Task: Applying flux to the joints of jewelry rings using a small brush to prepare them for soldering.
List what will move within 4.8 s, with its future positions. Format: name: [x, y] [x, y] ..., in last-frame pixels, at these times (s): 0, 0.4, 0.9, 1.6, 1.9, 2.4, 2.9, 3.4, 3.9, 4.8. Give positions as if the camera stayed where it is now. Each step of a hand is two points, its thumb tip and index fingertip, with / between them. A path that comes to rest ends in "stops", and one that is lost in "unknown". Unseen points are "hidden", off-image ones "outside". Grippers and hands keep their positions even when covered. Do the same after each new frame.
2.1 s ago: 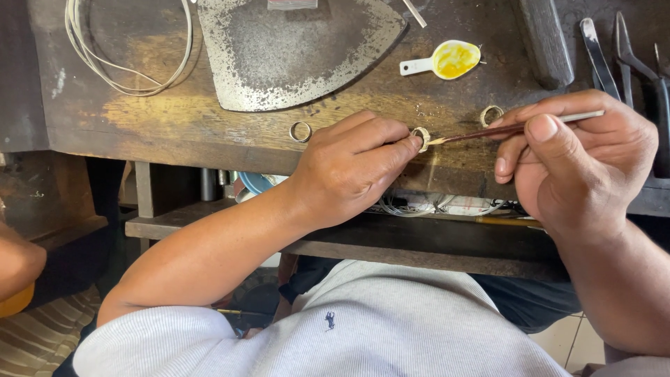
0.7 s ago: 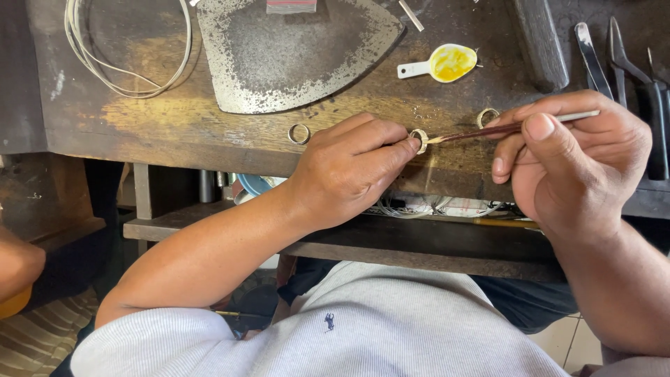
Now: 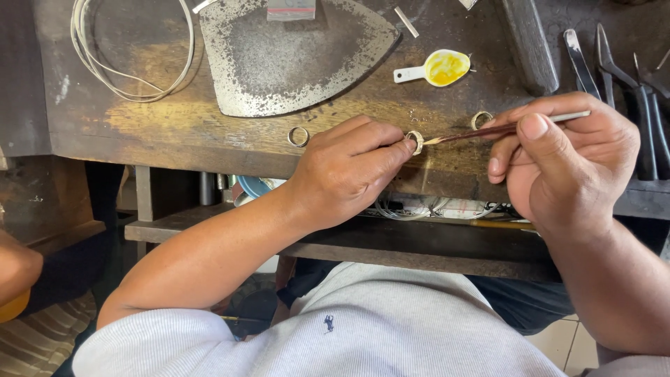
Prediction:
thin red-brown flux brush: [507, 128] [506, 128] [516, 123] [516, 110] [516, 109] [507, 107] [500, 106] [510, 111] [497, 130] [495, 132]
right hand: [525, 116]/[516, 124] [524, 118]/[514, 125] [536, 111]/[528, 121] [536, 102]/[528, 104] [536, 102]/[525, 102] [520, 98]/[516, 100] [512, 100]/[511, 102] [521, 101]/[518, 107] [516, 125]/[505, 123] [514, 124]/[503, 124]

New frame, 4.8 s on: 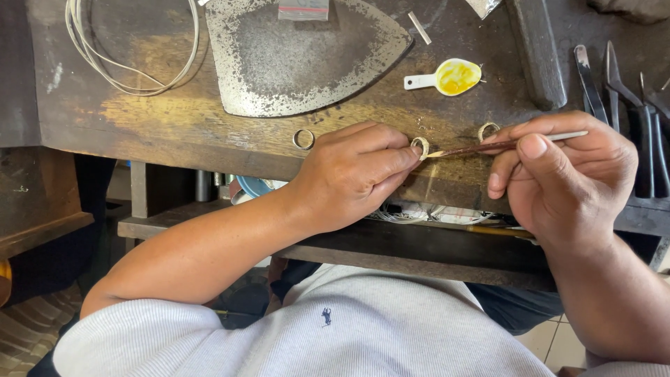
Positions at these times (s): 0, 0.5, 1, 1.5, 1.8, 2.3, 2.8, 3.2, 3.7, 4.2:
pale patterned metal ring: [420, 149] [420, 148] [422, 148] [427, 150] [430, 144] [432, 138] [429, 141] [428, 147] stops
thin red-brown flux brush: [507, 145] [508, 143] [516, 144] [577, 95] [566, 83] [585, 89] [591, 93] [588, 101] [520, 142] [508, 145]
left hand: [416, 157]/[416, 158] [417, 156]/[417, 159] [418, 155]/[418, 157] [425, 156]/[417, 165] [425, 151]/[420, 156] [424, 148]/[425, 142] [424, 150]/[424, 149] [423, 156]/[423, 155] stops
right hand: [527, 138]/[514, 136] [529, 134]/[515, 137] [542, 134]/[526, 135] [600, 85]/[585, 97] [587, 75]/[583, 80] [602, 78]/[600, 86] [607, 84]/[605, 92] [603, 96]/[596, 103] [544, 138]/[530, 136] [523, 149]/[516, 138]

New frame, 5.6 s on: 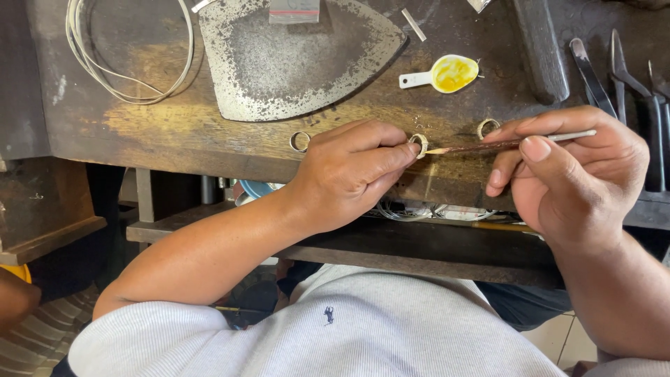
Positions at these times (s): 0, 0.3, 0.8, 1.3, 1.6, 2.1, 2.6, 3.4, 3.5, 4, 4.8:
pale patterned metal ring: [418, 146] [424, 146] [365, 139] [451, 144] [420, 145] [420, 140] [421, 140] [420, 142] stops
thin red-brown flux brush: [510, 143] [517, 144] [572, 144] [559, 142] [516, 136] [505, 134] [514, 137] [504, 141] [505, 141] [507, 140] [523, 136]
left hand: [411, 155]/[413, 155] [414, 156]/[418, 156] [390, 143]/[380, 152] [439, 152]/[442, 150] [413, 154]/[417, 153] [413, 149]/[417, 149] [409, 149]/[416, 143] [405, 148]/[414, 141] [405, 148]/[415, 142] [403, 148]/[416, 142] [404, 154]/[413, 148]
right hand: [527, 143]/[517, 134] [530, 144]/[520, 135] [593, 141]/[569, 127] [583, 136]/[564, 133] [538, 130]/[524, 127] [520, 133]/[510, 125] [535, 132]/[520, 129] [523, 136]/[512, 133] [524, 136]/[512, 133] [526, 136]/[516, 133] [550, 127]/[530, 130]

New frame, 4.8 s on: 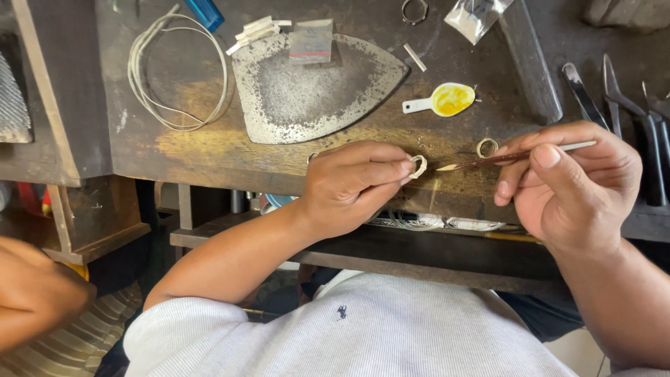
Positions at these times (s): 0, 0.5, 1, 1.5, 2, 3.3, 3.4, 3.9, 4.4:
pale patterned metal ring: [418, 167] [392, 152] [370, 195] [374, 187] [401, 160] [409, 154] [409, 154] [405, 154] [412, 165]
thin red-brown flux brush: [516, 157] [513, 147] [508, 151] [506, 147] [523, 133] [518, 66] [518, 65] [548, 80] [507, 157]
left hand: [406, 173]/[412, 170] [384, 175]/[381, 157] [369, 207]/[367, 200] [369, 196]/[369, 193] [397, 168]/[396, 162] [402, 159]/[400, 154] [402, 160]/[400, 153] [400, 163]/[399, 160] [404, 169]/[404, 166]
right hand: [539, 149]/[524, 151] [534, 140]/[523, 147] [529, 143]/[519, 151] [528, 143]/[516, 151] [552, 126]/[538, 133] [521, 45]/[524, 65] [522, 44]/[525, 63] [565, 66]/[564, 76] [533, 153]/[524, 153]

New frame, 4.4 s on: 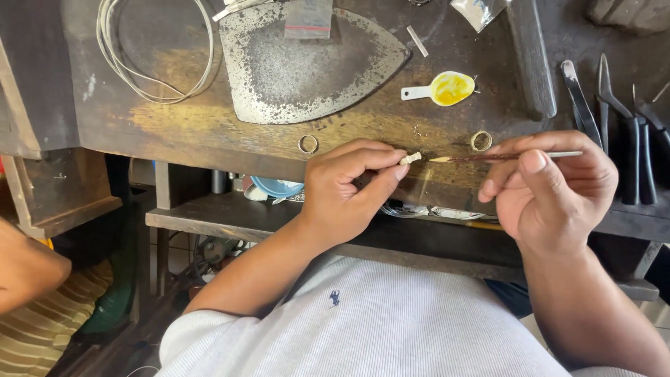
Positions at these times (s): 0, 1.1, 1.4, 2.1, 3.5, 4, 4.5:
pale patterned metal ring: [411, 159] [414, 158] [412, 158] [411, 158] [387, 188] [386, 175] [386, 175]
thin red-brown flux brush: [506, 157] [495, 159] [505, 153] [524, 61] [511, 169] [467, 169] [460, 170]
left hand: [403, 163]/[403, 160] [407, 165]/[405, 160] [408, 165]/[406, 160] [402, 161]/[403, 156] [382, 193]/[382, 186] [380, 186]/[378, 177] [380, 187]/[378, 178]
right hand: [533, 155]/[521, 154] [511, 158]/[503, 155] [530, 151]/[524, 147] [528, 38]/[528, 58] [530, 157]/[523, 166] [483, 168]/[477, 163] [472, 170]/[467, 163]

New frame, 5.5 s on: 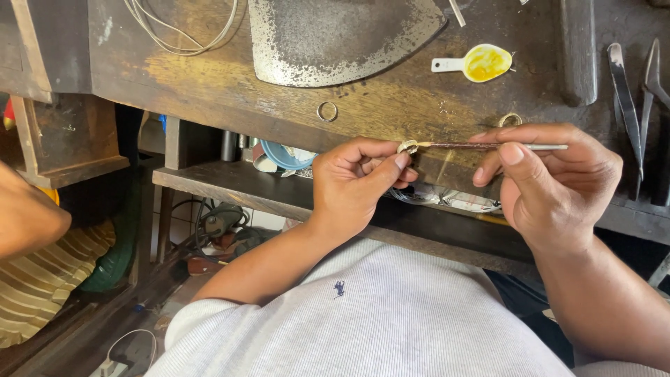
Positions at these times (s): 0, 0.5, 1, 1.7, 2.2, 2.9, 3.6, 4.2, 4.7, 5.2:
pale patterned metal ring: [408, 148] [408, 147] [414, 153] [435, 133] [435, 131] [432, 131] [431, 132] [432, 132] [433, 131] [431, 139]
thin red-brown flux brush: [491, 146] [489, 146] [545, 124] [533, 108] [529, 108] [524, 110] [523, 110] [513, 111] [527, 114] [525, 133]
left hand: [402, 161]/[401, 151] [402, 160]/[399, 151] [409, 153]/[412, 146] [427, 124]/[432, 127] [428, 121]/[432, 124] [424, 121]/[429, 124] [424, 120]/[429, 125] [425, 122]/[430, 125] [424, 122]/[432, 127] [425, 131]/[435, 134]
right hand: [505, 147]/[498, 142] [504, 148]/[498, 140] [569, 119]/[556, 124] [548, 100]/[544, 105] [541, 101]/[538, 105] [537, 102]/[533, 108] [535, 103]/[531, 107] [526, 103]/[523, 106] [544, 108]/[539, 109] [546, 125]/[538, 128]

